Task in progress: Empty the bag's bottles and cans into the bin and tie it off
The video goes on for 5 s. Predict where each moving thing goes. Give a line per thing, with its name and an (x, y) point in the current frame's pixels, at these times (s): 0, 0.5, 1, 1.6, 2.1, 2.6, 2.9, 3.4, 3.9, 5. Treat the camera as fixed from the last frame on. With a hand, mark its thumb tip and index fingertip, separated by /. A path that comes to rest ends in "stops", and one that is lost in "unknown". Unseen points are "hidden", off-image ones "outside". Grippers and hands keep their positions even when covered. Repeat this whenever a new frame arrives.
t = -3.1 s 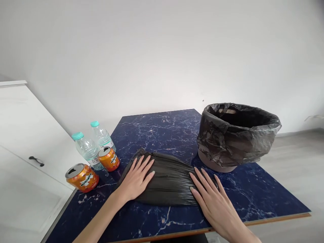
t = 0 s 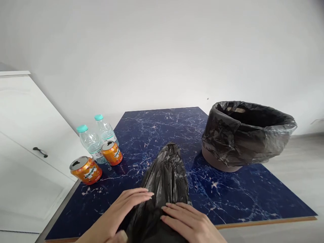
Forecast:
loose black plastic bag: (163, 190) hidden (173, 166) (166, 150) (173, 136) (180, 132) (189, 127) (185, 129) stops
left hand: (129, 237)/(151, 198) (150, 179)/(144, 160) (152, 162)/(152, 156) (162, 156)/(164, 146) (158, 153)/(157, 144) (157, 153)/(155, 143) (156, 154)/(155, 144) (157, 154)/(157, 145) stops
right hand: outside/(159, 220) (182, 159)/(188, 145) (165, 193)/(161, 170) (163, 161)/(164, 150) (175, 141)/(180, 135) (171, 141)/(178, 136) (181, 135)/(189, 132) (173, 147)/(175, 140) (173, 147)/(174, 141) (170, 150)/(169, 142)

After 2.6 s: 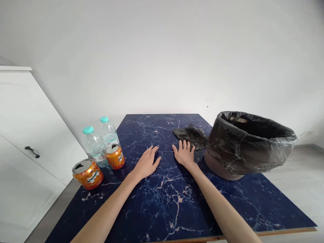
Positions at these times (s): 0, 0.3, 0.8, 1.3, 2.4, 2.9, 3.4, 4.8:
loose black plastic bag: (191, 138) (198, 133) stops
gray-brown waste bin: (243, 148) (243, 148) (243, 148) (243, 148) (243, 148) (243, 148) (231, 148) (178, 151)
black bin liner: (249, 142) (249, 142) (249, 142) (249, 142) (249, 142) (249, 142) (234, 143) (180, 147)
left hand: (161, 158)/(159, 148) (160, 158)/(159, 148) (161, 159)/(161, 149) (161, 159)/(161, 150) (161, 159)/(162, 150) (161, 158)/(161, 150) (161, 159)/(162, 151) (147, 144)/(152, 141)
right hand: (174, 146)/(181, 141) (184, 141)/(191, 137) (176, 152)/(177, 145) (176, 152)/(177, 146) (174, 155)/(173, 146) (251, 142)/(246, 124) (245, 148)/(249, 146) (194, 105)/(184, 106)

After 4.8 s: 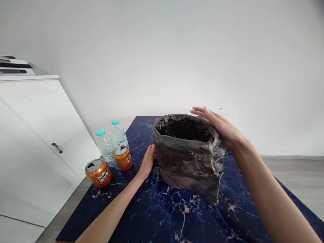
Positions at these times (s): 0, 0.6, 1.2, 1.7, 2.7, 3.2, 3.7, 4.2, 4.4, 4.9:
clear bottle with teal cap: (119, 136) (119, 136) (119, 136) (119, 136) (119, 136) (124, 130) hidden (188, 132) (187, 138) (182, 146)
left hand: (154, 147)/(159, 144) (178, 178)/(158, 143) (173, 184)/(150, 142) (173, 184)/(160, 145) (119, 124)/(114, 116) (122, 119)/(124, 114) unknown
right hand: (203, 108)/(193, 109) (198, 116)/(186, 116) (217, 109)/(197, 107) (197, 136)/(189, 145) (198, 136)/(196, 151) (213, 121)/(199, 139) (209, 110)/(198, 116) (213, 108)/(200, 115) (210, 110)/(197, 118) (213, 110)/(195, 117)

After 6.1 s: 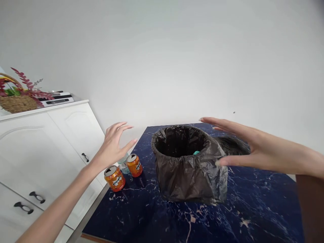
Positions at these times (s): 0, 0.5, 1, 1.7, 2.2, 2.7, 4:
clear bottle with teal cap: (124, 163) (122, 157) (154, 107) (185, 145) (192, 151) stops
orange soda can: (135, 165) (135, 165) (135, 165) (135, 165) (135, 165) (137, 167) (180, 144)
left hand: (137, 141)/(133, 129) (122, 143)/(123, 138) (157, 111)/(153, 57) (192, 141)/(205, 115) (189, 141)/(195, 118) (141, 163)/(138, 152) (183, 142)/(185, 117)
right hand: (217, 162)/(204, 120) (207, 151)/(195, 125) (204, 136)/(191, 119) (197, 133)/(186, 121) (202, 126)/(195, 119) (196, 134)/(189, 128) (207, 130)/(199, 122)

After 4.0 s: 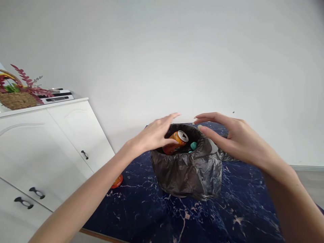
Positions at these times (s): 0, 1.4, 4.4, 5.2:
black bin liner: (186, 161) (186, 161) (184, 135) (180, 132)
orange soda can: (175, 142) (164, 151) hidden hidden
orange soda can: (116, 181) (152, 124) (177, 138) hidden
left hand: (178, 140)/(180, 115) (153, 132)/(145, 107) (161, 130)/(163, 117) (137, 122)/(153, 122)
right hand: (200, 128)/(194, 121) (190, 135)/(186, 128) (203, 135)/(196, 115) (231, 132)/(208, 122)

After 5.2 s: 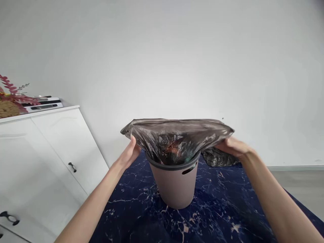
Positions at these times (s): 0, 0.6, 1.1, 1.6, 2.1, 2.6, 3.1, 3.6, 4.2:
black bin liner: (176, 140) (175, 139) (174, 144) (172, 147) (171, 146) (169, 148) (167, 150) (166, 158) (168, 154)
left hand: (134, 133)/(149, 131) (148, 121)/(153, 123) (140, 121)/(139, 124) (142, 120)/(141, 124) (145, 117)/(143, 125) (160, 142)/(160, 148) (151, 112)/(151, 125) (163, 138)/(175, 138) (180, 133)/(170, 121)
right hand: (223, 140)/(202, 130) (213, 113)/(198, 113) (221, 109)/(216, 121) (204, 149)/(187, 141) (206, 113)/(190, 124) (161, 136)/(176, 149) (161, 116)/(170, 125) (148, 155)/(147, 146) (168, 150)/(169, 148)

